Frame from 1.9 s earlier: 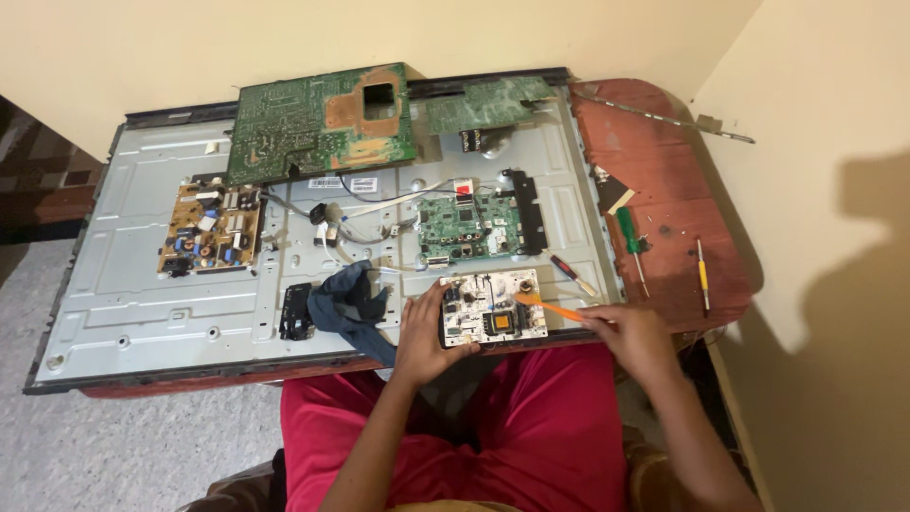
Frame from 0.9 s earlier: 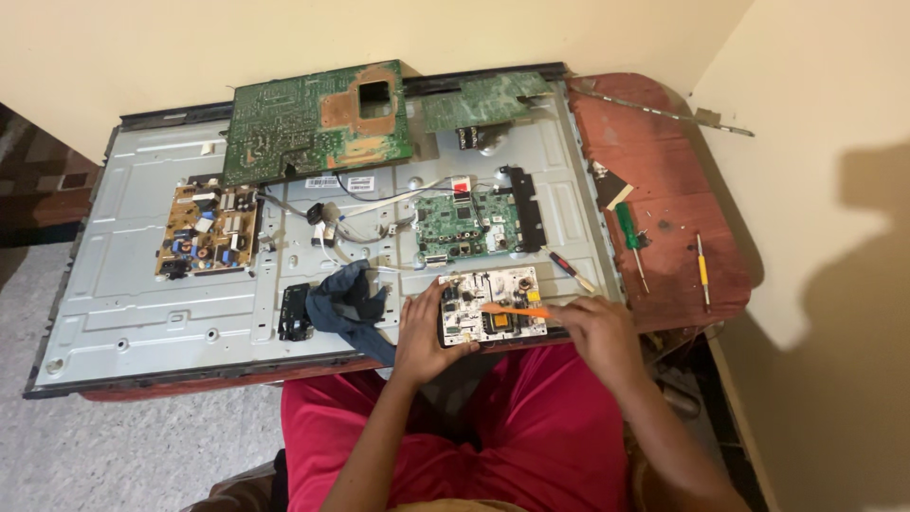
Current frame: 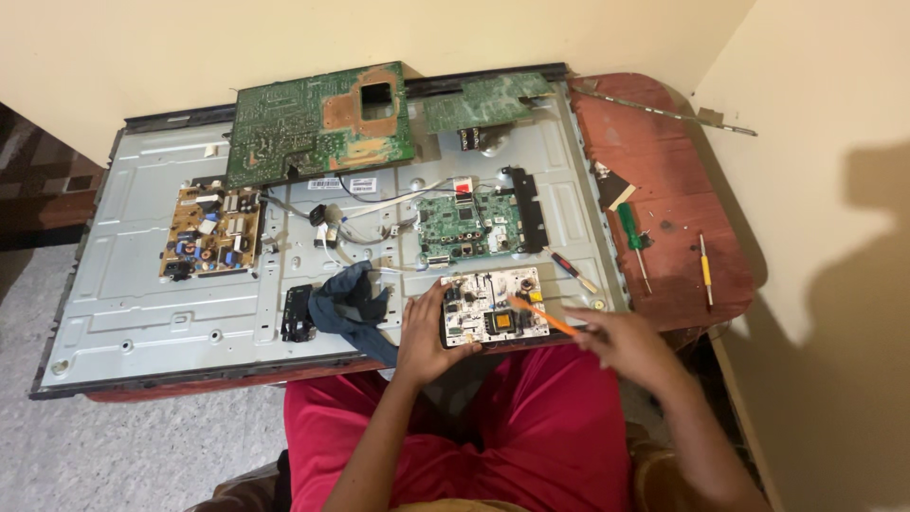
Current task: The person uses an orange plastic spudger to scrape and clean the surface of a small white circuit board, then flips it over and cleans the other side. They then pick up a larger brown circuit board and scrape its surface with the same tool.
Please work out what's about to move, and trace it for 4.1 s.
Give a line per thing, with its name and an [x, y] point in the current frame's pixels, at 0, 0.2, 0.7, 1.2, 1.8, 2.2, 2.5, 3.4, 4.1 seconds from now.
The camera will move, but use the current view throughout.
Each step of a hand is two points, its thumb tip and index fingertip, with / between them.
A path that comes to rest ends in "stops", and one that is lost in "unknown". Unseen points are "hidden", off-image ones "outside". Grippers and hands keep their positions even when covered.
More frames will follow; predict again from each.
orange plastic toothbrush-like tool: [556, 323] [534, 347] [524, 343] [519, 329] [527, 340] [551, 341] [573, 339] [594, 319] [591, 329]
right hand: [578, 338]/[564, 304] [544, 377]/[542, 331] [542, 395]/[531, 335] [538, 382]/[530, 328] [536, 379]/[527, 327] [556, 360]/[544, 312] [589, 360]/[569, 327] [605, 324]/[589, 310] [605, 340]/[585, 323]

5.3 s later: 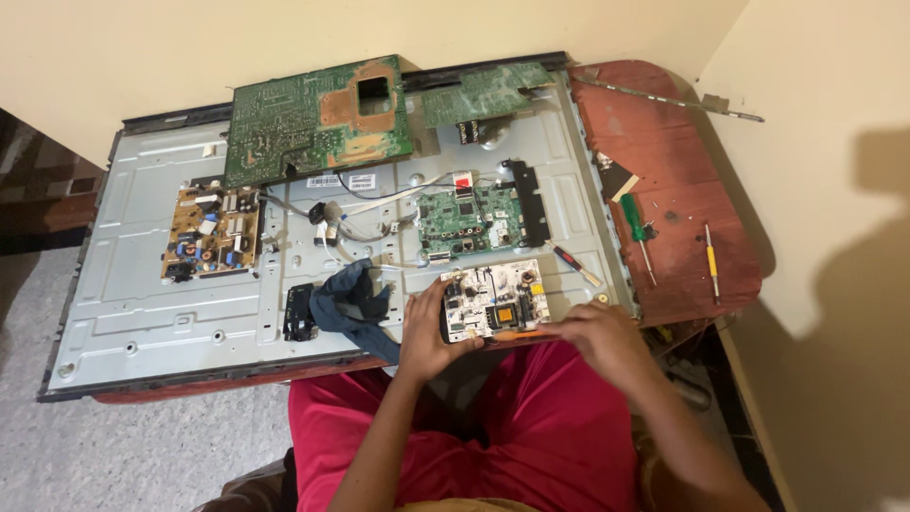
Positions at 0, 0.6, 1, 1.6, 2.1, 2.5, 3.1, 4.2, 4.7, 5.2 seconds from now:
orange plastic toothbrush-like tool: [537, 333] [513, 320] [491, 333] [484, 328] [501, 299] [526, 281] [501, 306] [530, 312] [523, 311] [494, 324]
right hand: [571, 336]/[543, 328] [531, 345]/[515, 321] [518, 355]/[504, 329] [516, 355]/[497, 328] [517, 327]/[507, 309] [554, 321]/[533, 293] [551, 336]/[521, 302] [567, 339]/[538, 314] [562, 346]/[531, 319] [549, 353]/[518, 316]

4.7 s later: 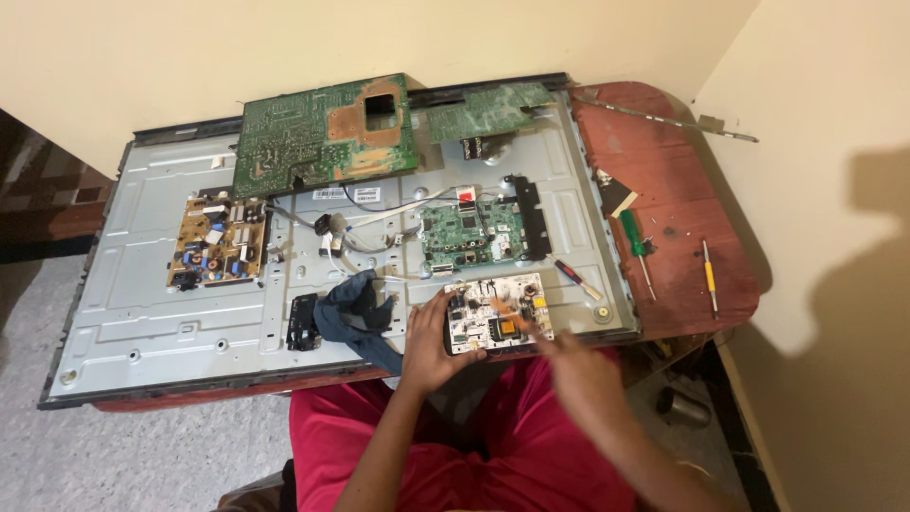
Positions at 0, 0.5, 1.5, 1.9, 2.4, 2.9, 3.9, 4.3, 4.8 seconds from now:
orange plastic toothbrush-like tool: [523, 323] [495, 335] [516, 311] [504, 324] [509, 333] [487, 352] [509, 338] [554, 321] [551, 310]
right hand: [562, 358]/[531, 330] [549, 365]/[518, 328] [547, 352]/[520, 322] [541, 360]/[509, 328] [556, 362]/[529, 335] [550, 381]/[513, 347] [560, 363]/[529, 335] [592, 350]/[566, 317] [582, 339]/[561, 310]

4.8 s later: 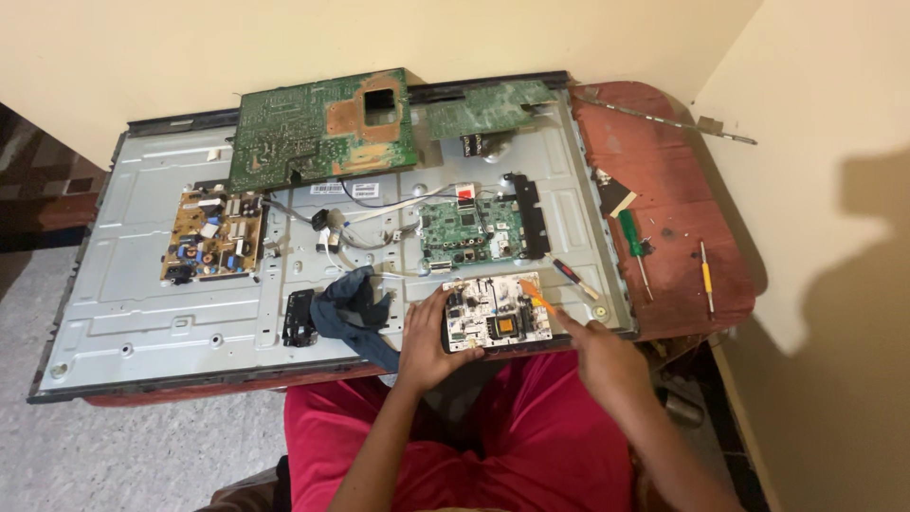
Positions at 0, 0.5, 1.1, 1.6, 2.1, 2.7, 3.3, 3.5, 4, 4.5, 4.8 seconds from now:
orange plastic toothbrush-like tool: [549, 309] [543, 297] [554, 306] [551, 307] [547, 315] [500, 348] [545, 309] [514, 331] [510, 337] [562, 306] [573, 313]
right hand: [579, 338]/[559, 309] [585, 335]/[564, 304] [591, 337]/[561, 306] [588, 339]/[558, 314] [580, 345]/[555, 322] [557, 364]/[511, 336] [581, 343]/[553, 318] [560, 357]/[531, 333] [554, 360]/[529, 338] [592, 334]/[575, 304] [597, 341]/[570, 304]

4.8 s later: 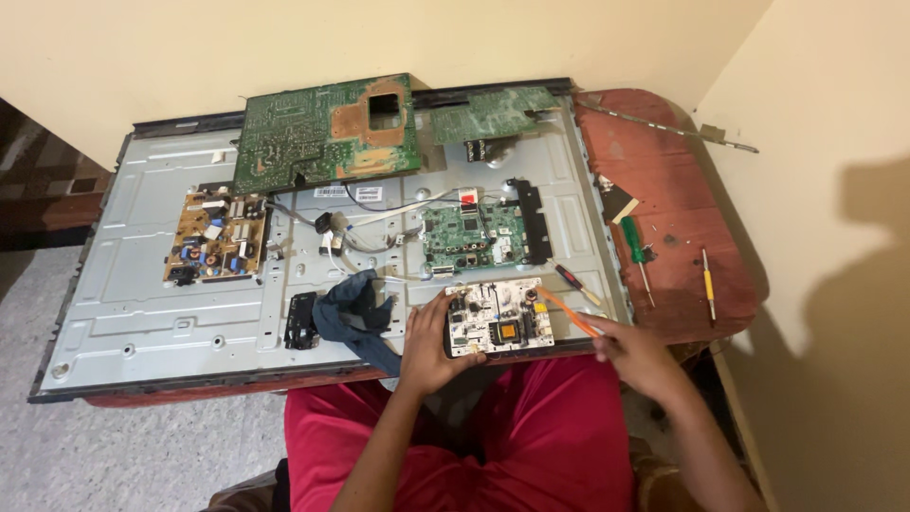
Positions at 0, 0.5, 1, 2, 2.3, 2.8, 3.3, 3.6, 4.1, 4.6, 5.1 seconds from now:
orange plastic toothbrush-like tool: [574, 319] [562, 314] [566, 312] [580, 299] [573, 304] [563, 315] [560, 314] [551, 316] [571, 319] [583, 331] [553, 322]
right hand: [598, 347]/[571, 310] [588, 339]/[570, 309] [587, 336]/[570, 310] [605, 324]/[586, 301] [603, 329]/[580, 299] [594, 332]/[572, 311] [598, 334]/[574, 316] [598, 334]/[573, 314] [605, 336]/[579, 318] [609, 345]/[585, 323] [585, 344]/[564, 319]

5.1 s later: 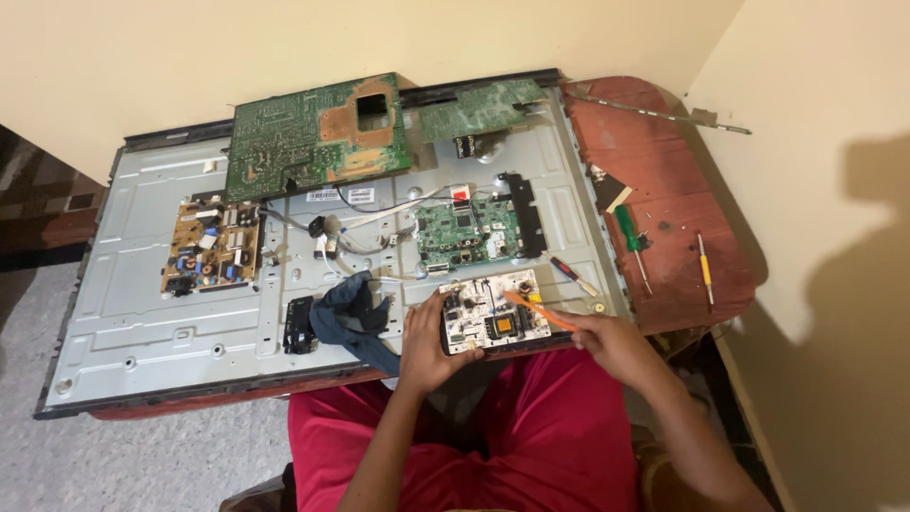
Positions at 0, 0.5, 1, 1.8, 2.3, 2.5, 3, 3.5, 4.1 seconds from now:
orange plastic toothbrush-like tool: [552, 316] [551, 325] [526, 332] [522, 332] [529, 352] [519, 324] [491, 342] [502, 356] [500, 336]
right hand: [585, 337]/[563, 312] [571, 352]/[559, 321] [536, 384]/[537, 333] [539, 384]/[534, 336] [529, 399]/[533, 349] [522, 384]/[528, 330] [508, 395]/[505, 347] [518, 402]/[510, 349] [528, 396]/[518, 342]

